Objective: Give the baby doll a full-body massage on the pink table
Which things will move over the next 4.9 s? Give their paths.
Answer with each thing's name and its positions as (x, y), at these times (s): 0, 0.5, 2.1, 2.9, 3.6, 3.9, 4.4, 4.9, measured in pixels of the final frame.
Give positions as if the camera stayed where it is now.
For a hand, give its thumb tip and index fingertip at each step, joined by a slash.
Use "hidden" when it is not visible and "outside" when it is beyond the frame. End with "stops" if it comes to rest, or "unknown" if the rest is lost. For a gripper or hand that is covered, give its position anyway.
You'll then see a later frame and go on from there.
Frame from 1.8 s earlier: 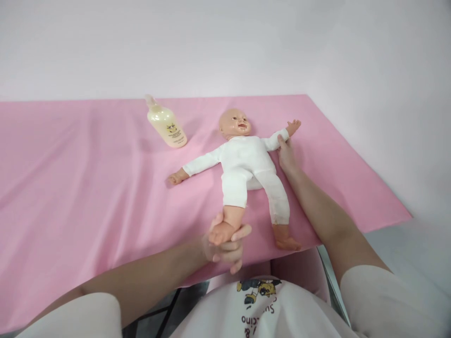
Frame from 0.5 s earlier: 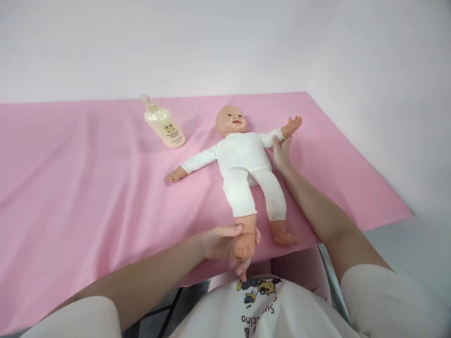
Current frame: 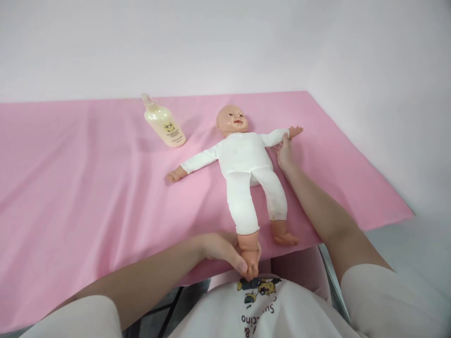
left hand: (245, 277)/(256, 267) (224, 195)/(225, 214) (204, 238)/(221, 264) (221, 189)/(224, 211) (224, 239)/(240, 258) (208, 248)/(228, 262) (219, 187)/(222, 213) (227, 199)/(233, 223)
right hand: (286, 134)/(286, 122) (261, 142)/(258, 132) (278, 131)/(282, 124) (251, 151)/(247, 143) (282, 133)/(278, 131) (276, 134)/(283, 127) (256, 147)/(254, 141) (255, 148)/(253, 140)

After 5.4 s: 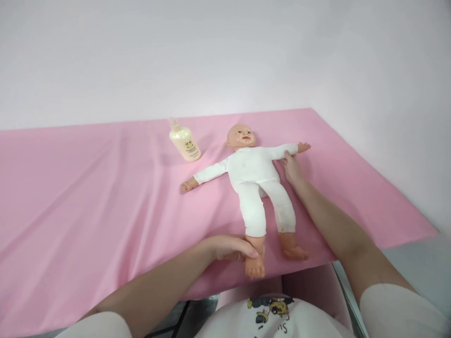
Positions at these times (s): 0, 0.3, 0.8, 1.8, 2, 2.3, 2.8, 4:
left hand: (254, 258)/(259, 258) (245, 249)/(253, 260) (229, 201)/(228, 225) (252, 252)/(261, 255) (259, 260)/(264, 256) (256, 256)/(262, 257) (236, 199)/(238, 223) (259, 265)/(264, 256)
right hand: (284, 150)/(289, 144) (292, 146)/(300, 141) (264, 168)/(256, 160) (293, 147)/(298, 141) (293, 149)/(294, 145) (292, 148)/(292, 144) (267, 159)/(267, 147) (290, 147)/(292, 143)

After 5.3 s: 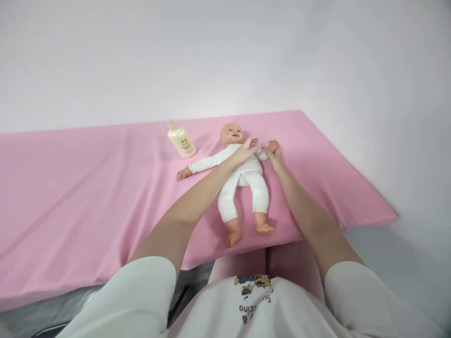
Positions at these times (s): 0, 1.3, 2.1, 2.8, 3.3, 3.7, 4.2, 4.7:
left hand: (261, 147)/(257, 139) (266, 151)/(267, 150) (266, 155)/(266, 147) (263, 149)/(267, 153) (263, 150)/(267, 148) (261, 145)/(267, 151) stops
right hand: (266, 144)/(269, 143) (257, 150)/(256, 148) (252, 155)/(255, 149) (258, 149)/(254, 149) (255, 152)/(254, 150) (257, 148)/(254, 150) (257, 151)/(253, 152) (253, 153)/(252, 154)

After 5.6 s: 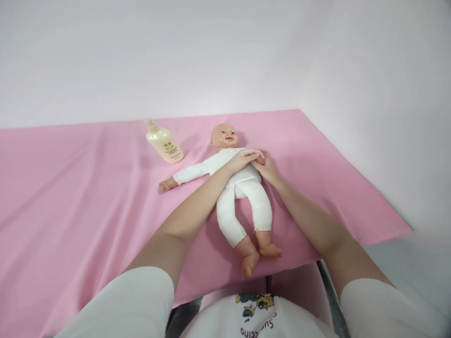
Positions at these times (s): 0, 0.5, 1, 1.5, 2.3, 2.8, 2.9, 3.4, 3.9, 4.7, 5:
left hand: (262, 156)/(262, 161) (265, 161)/(261, 161) (263, 156)/(265, 157) (263, 156)/(268, 154) (261, 155)/(258, 156) (261, 155)/(256, 157) (261, 155)/(255, 157) (261, 155)/(252, 159) (261, 155)/(255, 160) (262, 162)/(263, 154) (262, 168)/(267, 151)
right hand: (250, 159)/(249, 157) (248, 159)/(248, 159) (252, 155)/(250, 160) (257, 154)/(252, 153) (251, 159)/(250, 154) (251, 160)/(250, 156) (251, 160)/(250, 156) (250, 160)/(251, 158) (251, 160)/(252, 157) (260, 149)/(255, 156) (264, 148)/(256, 155)

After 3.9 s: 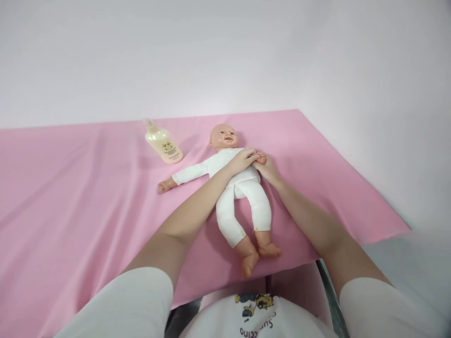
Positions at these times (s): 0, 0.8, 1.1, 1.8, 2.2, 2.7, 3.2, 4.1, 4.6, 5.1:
left hand: (260, 155)/(254, 161) (262, 162)/(263, 154) (261, 168)/(266, 151) (262, 167)/(267, 152) (258, 165)/(266, 154) (262, 166)/(267, 160) (259, 165)/(265, 149) (262, 167)/(267, 151) (257, 162)/(264, 147) (258, 164)/(266, 148)
right hand: (250, 160)/(252, 158) (260, 150)/(254, 157) (263, 148)/(255, 156) (255, 153)/(256, 155) (252, 157)/(254, 157) (262, 148)/(259, 155) (254, 156)/(255, 156) (259, 149)/(256, 160) (250, 156)/(254, 150) (251, 155)/(252, 154)

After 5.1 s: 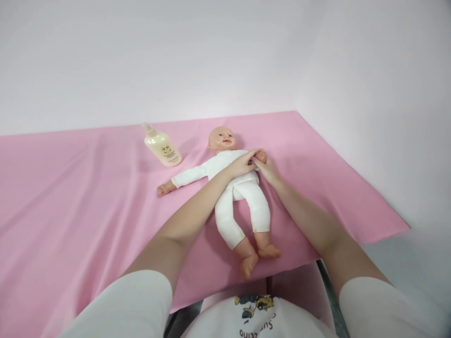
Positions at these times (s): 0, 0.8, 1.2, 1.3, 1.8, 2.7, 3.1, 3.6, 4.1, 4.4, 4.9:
left hand: (257, 166)/(264, 150) (261, 161)/(260, 160) (261, 160)/(264, 160) (261, 161)/(264, 163) (261, 159)/(263, 161) (258, 154)/(261, 159) (257, 152)/(263, 158) (259, 155)/(263, 158) (259, 154)/(263, 157) (257, 151)/(262, 157) (255, 150)/(259, 156)
right hand: (250, 156)/(250, 155) (252, 156)/(250, 157) (249, 159)/(250, 163) (249, 160)/(251, 161) (249, 161)/(248, 159) (248, 159)/(247, 162) (249, 158)/(250, 163) (259, 152)/(249, 156) (263, 149)/(249, 157) (251, 157)/(247, 155) unknown

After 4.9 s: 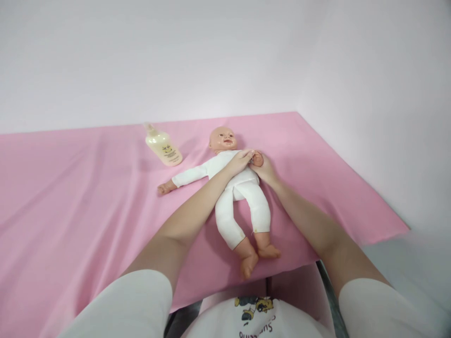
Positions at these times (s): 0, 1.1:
left hand: (256, 150)/(260, 157) (259, 164)/(262, 154)

